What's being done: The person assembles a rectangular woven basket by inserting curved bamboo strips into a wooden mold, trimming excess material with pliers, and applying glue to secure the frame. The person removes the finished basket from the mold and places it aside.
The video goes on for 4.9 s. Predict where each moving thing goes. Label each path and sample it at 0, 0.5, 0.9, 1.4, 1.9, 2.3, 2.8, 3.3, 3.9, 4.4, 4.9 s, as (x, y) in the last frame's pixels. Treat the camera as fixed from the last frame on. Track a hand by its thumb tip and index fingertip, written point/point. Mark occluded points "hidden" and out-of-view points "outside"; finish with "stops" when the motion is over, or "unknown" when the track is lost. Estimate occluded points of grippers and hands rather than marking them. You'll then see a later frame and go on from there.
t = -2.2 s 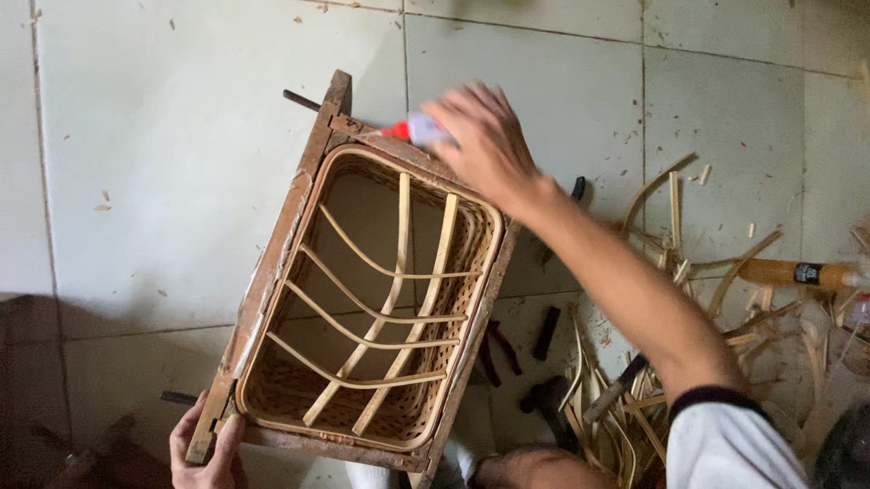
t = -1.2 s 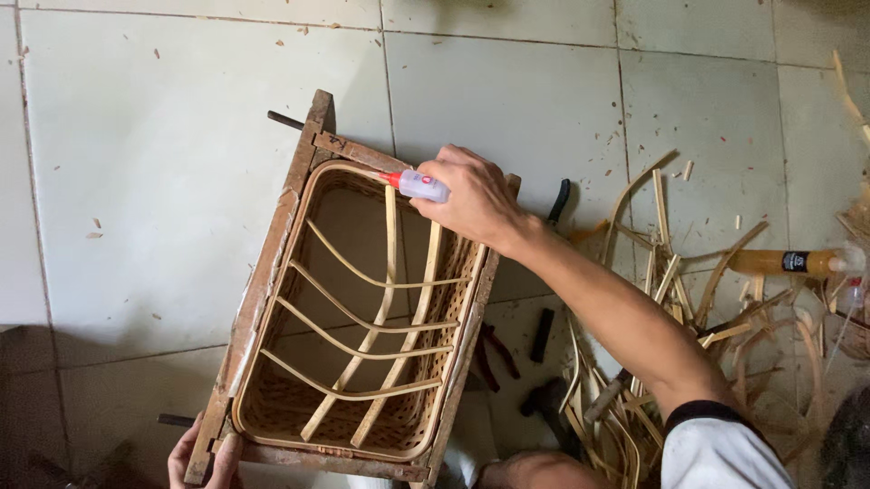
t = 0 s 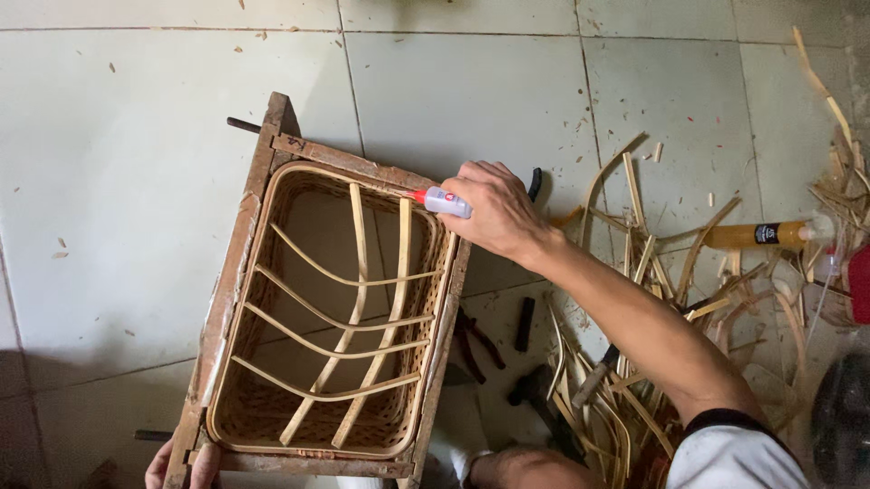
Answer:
wooden mold with woven basket: (329, 310) (327, 309) (326, 305) (295, 265) (293, 264) (293, 261) (290, 265) (288, 268) (292, 260) (303, 254) (304, 255)
small glue bottle with red nozzle: (443, 202) (475, 215) (512, 244) (460, 289) (431, 283) (437, 276) (457, 247) (475, 225) (478, 244) (403, 317) (424, 296)
left hand: (207, 442)/(182, 439) (200, 435)/(182, 428) (187, 464)/(149, 476) (193, 364)/(93, 397) (287, 432)/(228, 402) (290, 434)/(235, 402) (291, 434)/(238, 401) (287, 439)/(231, 408) (287, 433)/(243, 402) (313, 432)/(262, 399) (317, 433)/(265, 400)
right hand: (441, 210)/(444, 196) (472, 223)/(477, 205) (508, 263)/(511, 233) (476, 285)/(461, 270) (447, 275)/(428, 261) (447, 269)/(436, 254) (475, 244)/(459, 230) (489, 220)/(477, 207) (491, 231)/(477, 222) (419, 309)/(397, 296) (436, 290)/(427, 279)

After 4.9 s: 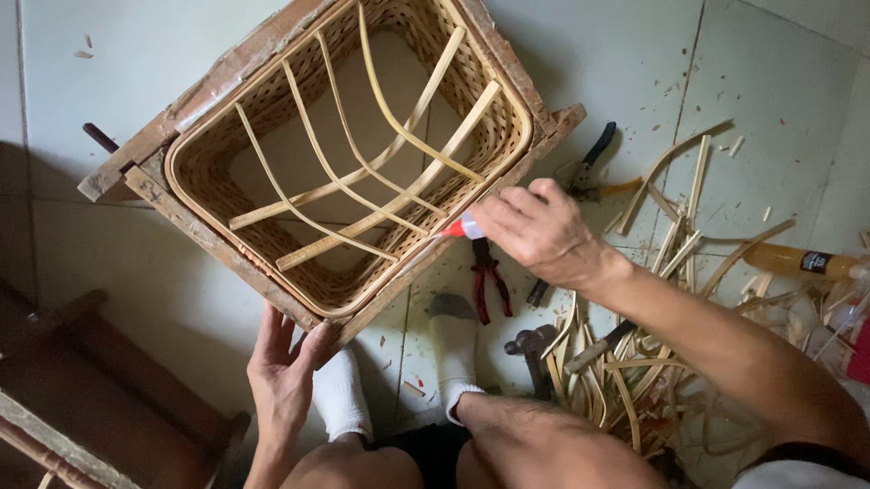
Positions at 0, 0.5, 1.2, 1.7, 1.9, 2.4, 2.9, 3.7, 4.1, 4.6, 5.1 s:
wooden mold with woven basket: (351, 147) (352, 144) (353, 142) (358, 138) (360, 137) (350, 136) (337, 128) (344, 137) (342, 136) (349, 141) (352, 148)
small glue bottle with red nozzle: (469, 225) (429, 262) (435, 249) (398, 281) (403, 285) (519, 116) (554, 154) (175, 171) (163, 176) (164, 150) (160, 105)
left hand: (322, 330)/(276, 284) (326, 328)/(282, 283) (329, 327)/(283, 279) (328, 323)/(282, 276) (329, 323)/(285, 278) (329, 279)/(259, 246) (215, 228)/(172, 159) (203, 259)/(177, 245) stops
right hand: (483, 222)/(477, 208) (445, 258)/(431, 236) (442, 250)/(438, 232) (422, 284)/(401, 261) (427, 287)/(407, 262) (506, 140)/(511, 115) (543, 164)/(544, 144) (180, 150)/(149, 142) (164, 156)/(139, 150) (164, 126)/(143, 119) (148, 76)/(134, 72)

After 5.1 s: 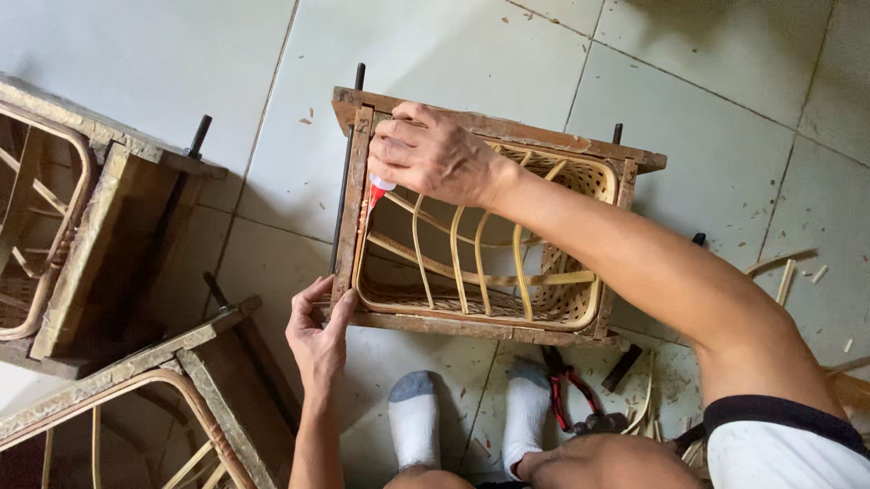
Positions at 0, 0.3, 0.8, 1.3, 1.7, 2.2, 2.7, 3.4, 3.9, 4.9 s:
wooden mold with woven basket: (484, 228) (482, 228) (482, 229) (482, 232) (481, 235) (480, 243) (478, 245) (476, 246) (468, 249) (436, 258)
small glue bottle with red nozzle: (381, 183) (380, 181) (383, 153) (390, 136) (388, 132) (400, 110) (413, 110) (475, 155) (523, 164) (581, 189)
left hand: (349, 297)/(332, 281) (347, 297)/(332, 282) (346, 300)/(331, 284) (346, 303)/(330, 288) (346, 306)/(330, 291) (344, 311)/(328, 297) (343, 313)/(327, 298) (342, 314)/(324, 300) (339, 316)/(319, 301) (314, 324)/(298, 317)
right hand: (381, 163)/(373, 159) (381, 156)/(376, 157) (392, 130)/(383, 125) (395, 112)/(387, 110) (393, 107)/(392, 106) (403, 78)/(400, 78) (416, 87)/(425, 84) (480, 167)/(487, 142) (525, 183)/(532, 156) (585, 200)/(594, 179)

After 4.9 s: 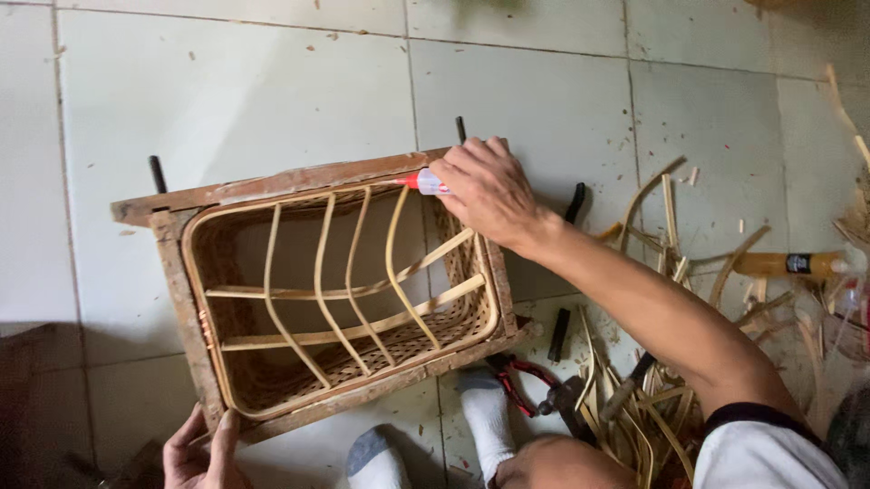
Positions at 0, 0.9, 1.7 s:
wooden mold with woven basket: (340, 292) (302, 288) (296, 289)
small glue bottle with red nozzle: (430, 182) (500, 299) (502, 327)
left hand: (229, 418)/(208, 418) (198, 424)/(174, 426) (197, 430)/(174, 437)
right hand: (439, 190)/(436, 169) (499, 301)/(498, 305) (501, 330)/(502, 337)

